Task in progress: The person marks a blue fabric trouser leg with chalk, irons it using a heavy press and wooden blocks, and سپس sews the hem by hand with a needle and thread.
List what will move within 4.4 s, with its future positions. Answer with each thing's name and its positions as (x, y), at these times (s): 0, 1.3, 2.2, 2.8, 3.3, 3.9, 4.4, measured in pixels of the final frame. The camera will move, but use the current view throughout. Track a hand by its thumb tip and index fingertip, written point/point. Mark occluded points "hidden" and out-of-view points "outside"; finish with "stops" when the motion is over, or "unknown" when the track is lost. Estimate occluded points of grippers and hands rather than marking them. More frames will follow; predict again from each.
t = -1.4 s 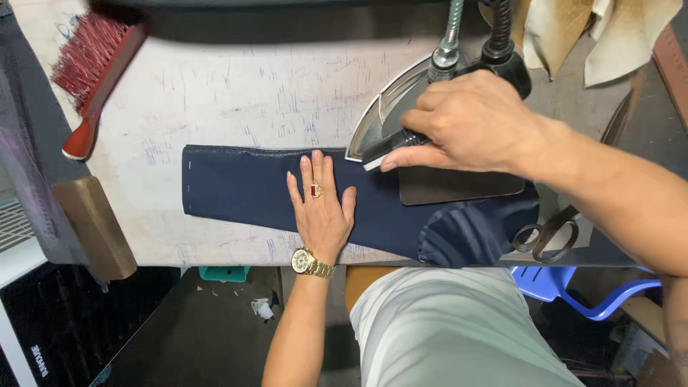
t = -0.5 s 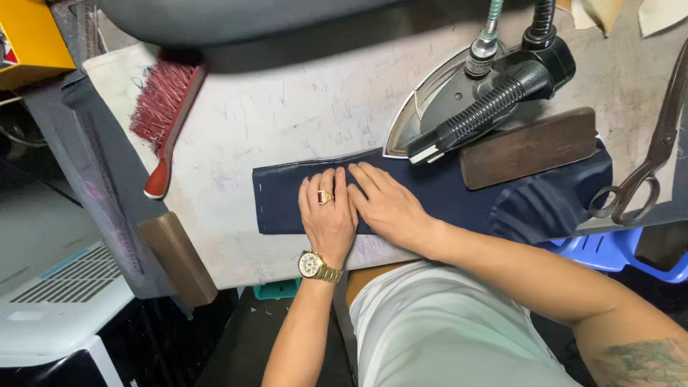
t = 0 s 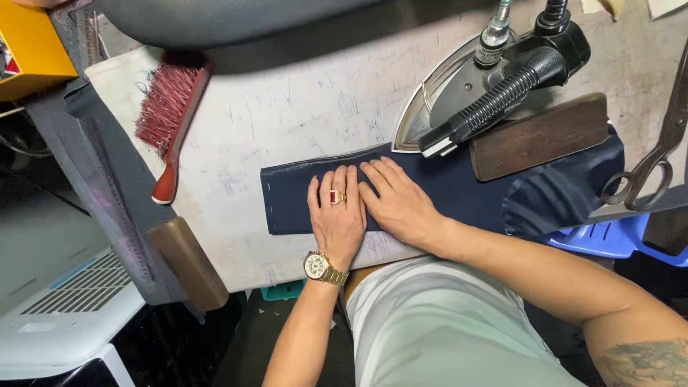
black and silver steam iron: (484, 95) (484, 95) (484, 95) (484, 95) (484, 95) (444, 118) (412, 128)
navy fabric trouser leg: (443, 190) (450, 189) (450, 188) (451, 188) (448, 181) (433, 198) (433, 205)
left hand: (356, 189)/(352, 167) (361, 182)/(353, 163) (357, 182)/(351, 162) (360, 186)/(357, 161) (370, 185)/(365, 157) (364, 187)/(345, 163) (331, 195)/(310, 171)
right hand: (364, 192)/(361, 182) (365, 185)/(365, 179) (363, 187)/(362, 180) (366, 186)/(363, 177) (390, 209)/(390, 202) (406, 177)/(425, 126) (371, 184)/(388, 145)

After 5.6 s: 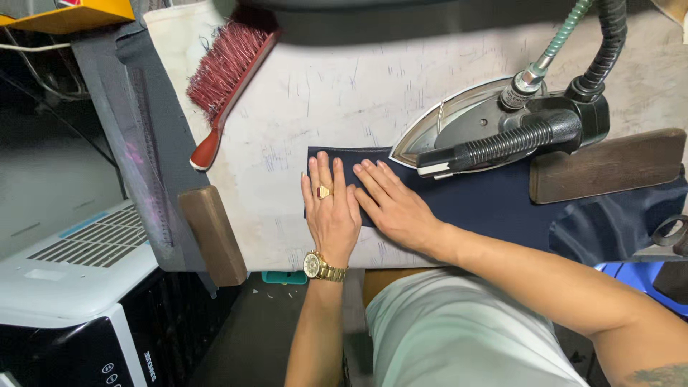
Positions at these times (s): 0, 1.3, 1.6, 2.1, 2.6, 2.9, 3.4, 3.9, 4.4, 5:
left hand: (348, 186)/(334, 159) (309, 163)/(311, 159) (308, 181)/(330, 171) (322, 176)/(321, 158) (317, 163)/(321, 159) (307, 157)/(311, 154) (324, 179)/(322, 155) (345, 180)/(336, 151) (356, 184)/(363, 157) (357, 183)/(361, 160)
right hand: (361, 198)/(354, 188) (347, 200)/(347, 189) (321, 196)/(336, 180) (336, 181)/(338, 185) (329, 180)/(335, 186) (315, 184)/(318, 175) (336, 200)/(334, 189) (354, 204)/(354, 193) (367, 198)/(365, 185) (368, 190)/(368, 180)

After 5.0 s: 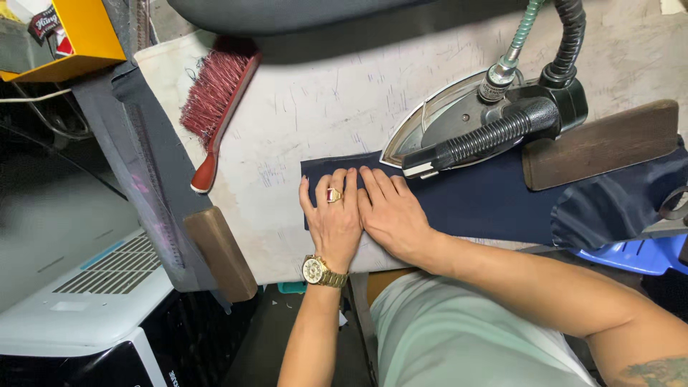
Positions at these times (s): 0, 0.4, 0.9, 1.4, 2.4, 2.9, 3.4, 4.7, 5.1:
black and silver steam iron: (475, 124) (475, 124) (475, 124) (475, 124) (456, 128) (376, 151) (355, 154) stops
navy fabric trouser leg: (479, 202) (479, 203) (481, 203) (480, 203) (479, 201) (489, 171) (483, 189) stops
left hand: (351, 192)/(352, 169) (349, 191)/(350, 168) (343, 189)/(329, 164) (343, 189)/(330, 162) (345, 190)/(319, 166) (332, 200)/(294, 184) (233, 253)/(200, 256) (480, 239)/(486, 226) (566, 244)/(588, 230)
right hand: (363, 197)/(361, 188) (358, 199)/(357, 189) (356, 202)/(353, 195) (354, 207)/(352, 195) (414, 187)/(447, 145) (327, 202)/(345, 166) (306, 207)/(331, 175) outside outside

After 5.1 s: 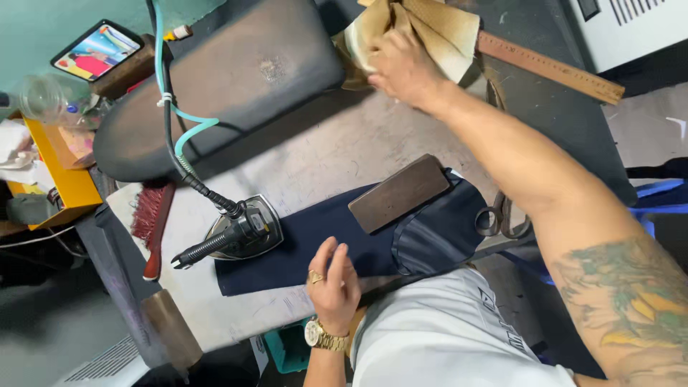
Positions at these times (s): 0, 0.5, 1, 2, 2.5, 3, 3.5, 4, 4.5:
black and silver steam iron: (239, 232) (239, 232) (239, 232) (251, 216) (298, 149) stops
wide dark wooden block: (399, 193) (399, 193) (399, 193) (399, 193) (382, 206) (424, 135) (420, 95) stops
narrow brown wooden block: hidden (363, 61) (382, 100) (200, 275) (242, 237) stops
scorched cream pressing cloth: (417, 38) (452, 36) (436, 40) (465, 53) stops
left hand: (341, 263)/(342, 250) (320, 296)/(317, 284) (305, 279)/(309, 268) (206, 297)/(177, 276) (244, 257)/(238, 237) (368, 229)/(364, 215) (371, 233)/(361, 214) (369, 227)/(362, 212) (382, 220)/(363, 202)
right hand: (363, 88)/(366, 63) (358, 94)/(357, 39) (369, 129)/(398, 80) (200, 247)/(210, 226) (322, 201)/(319, 186) (413, 160)/(403, 136) (388, 219)/(385, 211) (380, 209)/(377, 205) (415, 190)/(399, 170)

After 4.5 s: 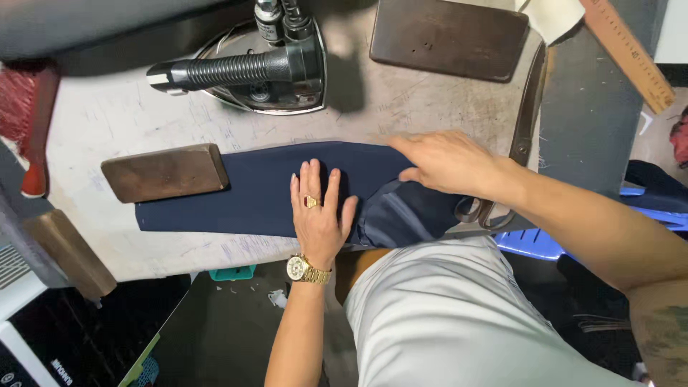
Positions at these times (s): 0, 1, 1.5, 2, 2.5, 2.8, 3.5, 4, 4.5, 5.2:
navy fabric trouser leg: (306, 188) (300, 193) (293, 191) (289, 189) (291, 190) (292, 190) (292, 190) (287, 190) (281, 190) (289, 190)
left hand: (353, 193)/(335, 168) (363, 186)/(352, 165) (349, 184)/(345, 170) (343, 182)/(333, 164) (342, 178)/(333, 161) (349, 178)/(336, 158) (353, 179)/(345, 159) (328, 170)/(327, 151) (332, 153)/(327, 140) (356, 176)/(349, 155)
right hand: (404, 170)/(389, 137) (357, 160)/(349, 152) (340, 154)/(333, 141) (341, 148)/(331, 137) (342, 150)/(330, 140) (344, 150)/(338, 141) (346, 149)/(338, 140) (341, 148)/(330, 141) (345, 149)/(338, 140) (373, 150)/(368, 137)

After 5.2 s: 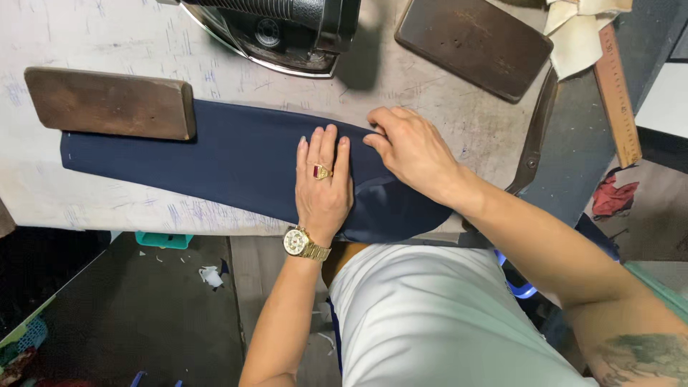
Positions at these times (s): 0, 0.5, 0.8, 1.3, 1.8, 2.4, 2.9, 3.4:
black and silver steam iron: (269, 26) (269, 26) (269, 26) (269, 26) (269, 26) (269, 26) (268, 37) (307, 66)
navy fabric trouser leg: (263, 161) (270, 165) (270, 164) (275, 169) (271, 170) (273, 170) (262, 171) (261, 172)
left hand: (346, 163)/(346, 138) (352, 171)/(359, 145) (352, 170)/(362, 140) (362, 167)/(367, 138) (372, 168)/(366, 140) (375, 175)/(373, 150) (372, 178)/(369, 154) (380, 181)/(375, 155)
right hand: (371, 140)/(369, 125) (373, 139)/(369, 130) (382, 142)/(372, 139) (386, 152)/(376, 149) (437, 80)/(456, 65) (393, 162)/(383, 157) (329, 36)/(282, 45) (245, 99)/(294, 64)

